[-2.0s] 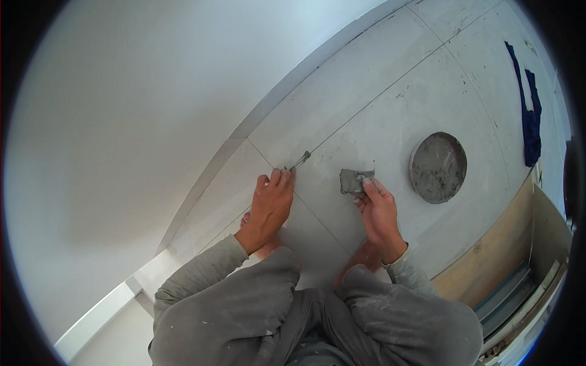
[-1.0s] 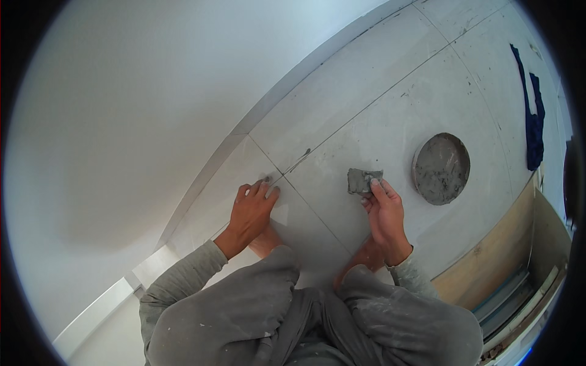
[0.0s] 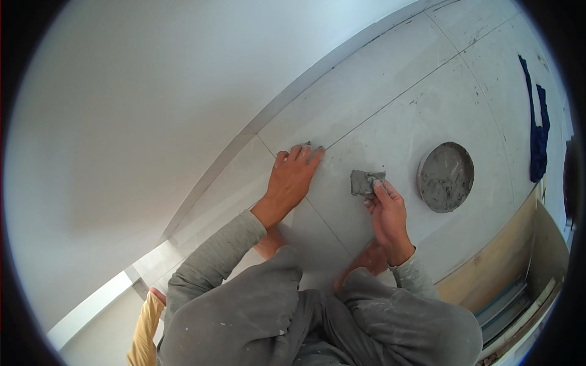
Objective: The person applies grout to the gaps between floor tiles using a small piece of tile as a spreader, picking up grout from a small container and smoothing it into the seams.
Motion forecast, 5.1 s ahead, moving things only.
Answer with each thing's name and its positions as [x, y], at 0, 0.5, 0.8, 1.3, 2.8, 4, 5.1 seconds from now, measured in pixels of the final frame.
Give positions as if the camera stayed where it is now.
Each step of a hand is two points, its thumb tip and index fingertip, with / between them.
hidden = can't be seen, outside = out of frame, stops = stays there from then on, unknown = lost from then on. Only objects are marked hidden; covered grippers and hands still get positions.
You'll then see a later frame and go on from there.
grout-covered rectangular scraper: [366, 183] [372, 182] [372, 184] [373, 184] [355, 198] [373, 223] hidden
small gray grout spreader piece: [311, 147] [284, 170] [292, 166] [295, 162] hidden [315, 152] [326, 138]
left hand: [300, 170]/[318, 151] [270, 191]/[290, 174] [281, 186]/[302, 167] [279, 184]/[301, 166] [318, 139]/[327, 126] [305, 173]/[326, 152] [310, 157]/[336, 137]
right hand: [378, 182]/[370, 178] [384, 182]/[376, 178] [384, 183]/[376, 179] [384, 183]/[376, 180] [348, 205]/[350, 196] [373, 226]/[378, 215] unknown

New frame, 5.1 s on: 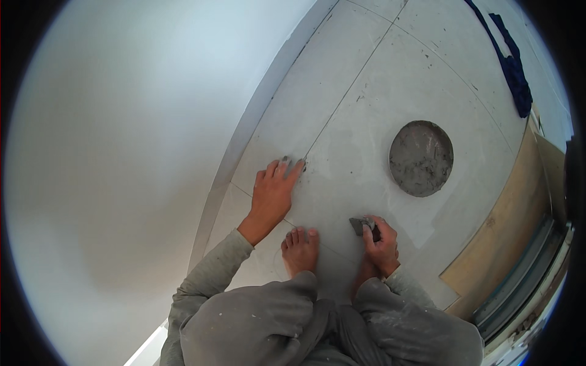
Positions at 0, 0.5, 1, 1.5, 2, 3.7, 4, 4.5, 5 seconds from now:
small gray grout spreader piece: [290, 164] [277, 180] [282, 183] [283, 177] [289, 166] [282, 173] [292, 157] [298, 149] hidden
left hand: [282, 186]/[298, 160] [276, 205]/[288, 177] [281, 204]/[292, 181] [281, 200]/[292, 178] [287, 187]/[295, 171] [282, 194]/[296, 169] [288, 183]/[301, 156] [292, 174]/[306, 152] [275, 139]/[277, 105]

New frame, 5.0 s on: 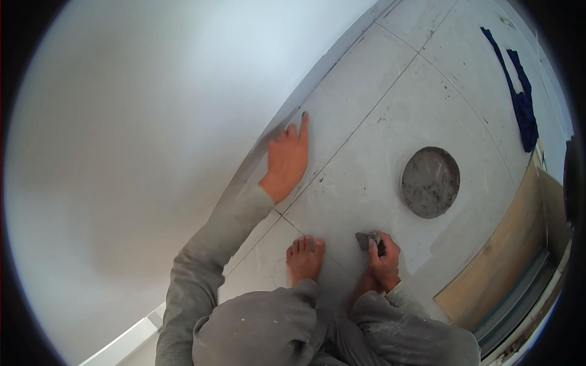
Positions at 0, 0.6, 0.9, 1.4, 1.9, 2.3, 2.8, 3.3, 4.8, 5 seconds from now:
grout-covered rectangular scraper: [368, 241] [366, 241] [434, 228] [441, 231] [447, 228] [445, 226] [453, 227] [445, 225] stops
small gray grout spreader piece: hidden hidden hidden hidden [353, 67] [340, 46] [355, 45] [321, 73] [255, 160] [274, 133]
left hand: [293, 149]/[299, 116] [257, 195]/[256, 176] [388, 213]/[402, 192] [406, 216]/[410, 205] [351, 91]/[355, 69] [331, 70]/[335, 56] [343, 67]/[350, 54] [307, 98]/[311, 84] [258, 182]/[259, 160] [292, 146]/[294, 120]
right hand: [369, 242]/[372, 233] [370, 241]/[374, 232] [437, 228]/[434, 224] [448, 233]/[444, 229] [452, 230]/[448, 226] [455, 230]/[450, 227] [458, 227]/[453, 224] [453, 226]/[448, 223] stops

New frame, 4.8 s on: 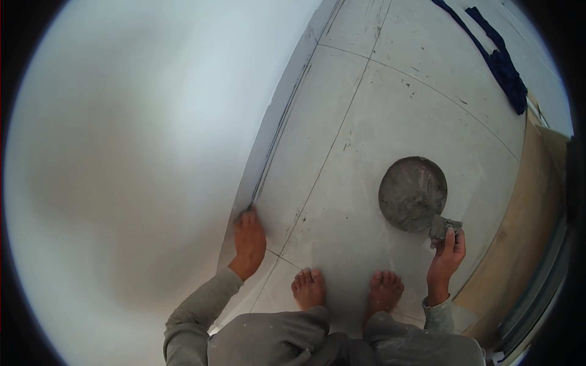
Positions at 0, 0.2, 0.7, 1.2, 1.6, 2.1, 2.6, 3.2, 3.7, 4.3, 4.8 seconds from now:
grout-covered rectangular scraper: [445, 229] [444, 228] [443, 231] [443, 229] [443, 226] [444, 222] [316, 79] [261, 183] [316, 220] [314, 163] [276, 161]
small gray grout spreader piece: [248, 210] [257, 182] [285, 108] hidden hidden hidden hidden [239, 254] hidden hidden hidden
left hand: [255, 228]/[252, 208] [274, 192]/[270, 167] [291, 123]/[289, 99] [250, 230]/[251, 198] [301, 125]/[296, 101] [276, 168]/[271, 142] [257, 240]/[250, 214] [244, 250]/[235, 231] [282, 174]/[280, 142] [263, 222]/[257, 189] [257, 273]/[247, 251]
right hand: [452, 228]/[446, 226] [452, 228]/[446, 226] [452, 231]/[446, 228] [451, 230]/[445, 228] [453, 226]/[446, 222] [451, 220]/[445, 214] [313, 85]/[314, 79] [269, 192]/[265, 189] [316, 224]/[314, 215] [313, 166]/[312, 158] [285, 165]/[277, 156]

